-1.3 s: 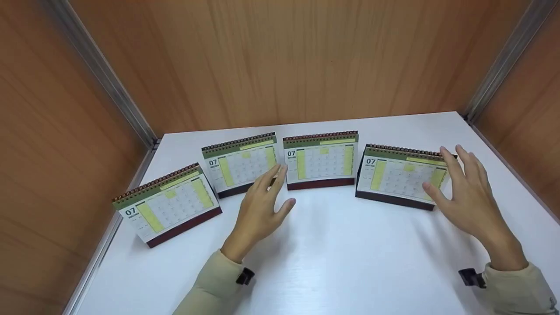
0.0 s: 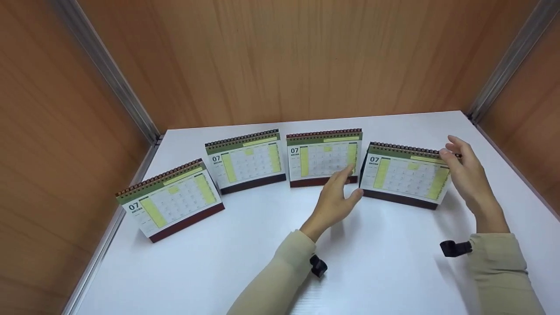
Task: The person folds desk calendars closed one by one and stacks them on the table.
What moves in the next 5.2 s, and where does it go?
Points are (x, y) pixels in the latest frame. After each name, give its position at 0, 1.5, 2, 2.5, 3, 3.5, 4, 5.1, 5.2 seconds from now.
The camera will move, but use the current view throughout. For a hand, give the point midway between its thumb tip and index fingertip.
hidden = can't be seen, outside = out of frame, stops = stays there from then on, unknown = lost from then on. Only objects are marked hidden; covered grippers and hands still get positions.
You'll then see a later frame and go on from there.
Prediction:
right hand: (443, 141) (447, 156) unknown

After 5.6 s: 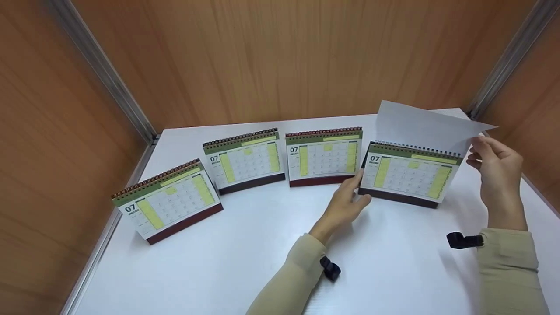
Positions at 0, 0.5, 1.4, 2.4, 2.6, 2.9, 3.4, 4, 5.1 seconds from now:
left hand: (362, 182) (362, 181) (360, 179) (358, 182) (358, 181) (360, 180) (361, 176) (363, 163) (363, 161)
right hand: (467, 137) (466, 143) (455, 150) (454, 156) (455, 156) (454, 157) (449, 157) (445, 157) (443, 156)

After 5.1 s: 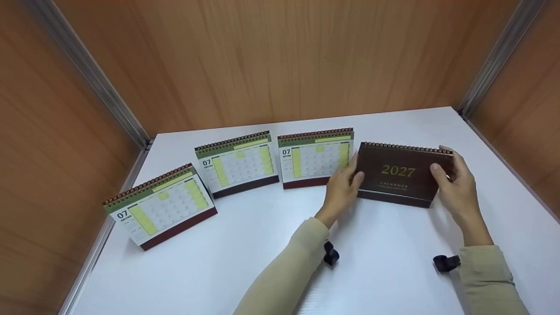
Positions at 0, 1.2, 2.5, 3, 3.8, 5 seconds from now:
brown 2027 spiral desk calendar: (400, 174) (383, 183) (340, 189) (332, 193) (326, 203) (326, 212)
left hand: (355, 161) (335, 171) (299, 181) (291, 183) (285, 185) (289, 194)
right hand: (433, 155) (412, 155) (365, 161) (356, 160) (347, 169) (344, 182)

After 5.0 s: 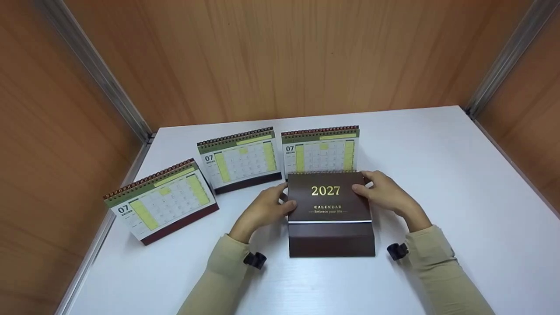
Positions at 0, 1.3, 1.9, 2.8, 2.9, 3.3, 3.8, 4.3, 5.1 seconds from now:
brown 2027 spiral desk calendar: (329, 211) (330, 219) (329, 220) (330, 223) (330, 223) (330, 223) (328, 223) stops
left hand: (292, 192) (290, 206) (291, 210) (284, 194) (285, 190) (294, 185) (300, 182) (306, 192) (308, 201)
right hand: (349, 181) (345, 196) (344, 195) (353, 183) (353, 181) (348, 168) (334, 180) (328, 196) (325, 203)

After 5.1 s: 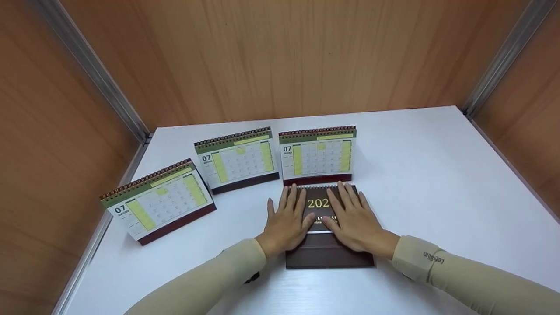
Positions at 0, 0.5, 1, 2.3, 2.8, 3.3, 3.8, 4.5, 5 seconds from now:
right hand: (322, 203) (321, 205) (321, 206) (319, 206) (321, 206) (336, 189) (356, 188) (359, 197) (353, 200)

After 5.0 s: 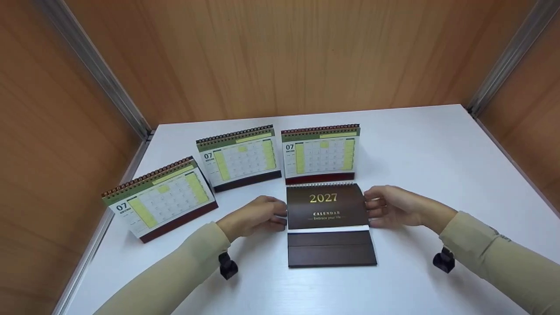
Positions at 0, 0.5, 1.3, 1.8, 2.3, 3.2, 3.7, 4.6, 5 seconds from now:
brown 2027 spiral desk calendar: (329, 221) (329, 222) (330, 220) (340, 219) (356, 218) (395, 215) (405, 211) (406, 196) (410, 194)
left hand: (283, 208) (285, 209) (285, 210) (295, 210) (311, 209) (348, 203) (359, 203) (368, 190) (373, 188)
right hand: (356, 200) (356, 200) (356, 201) (364, 198) (380, 196) (417, 196) (427, 191) (430, 176) (434, 174)

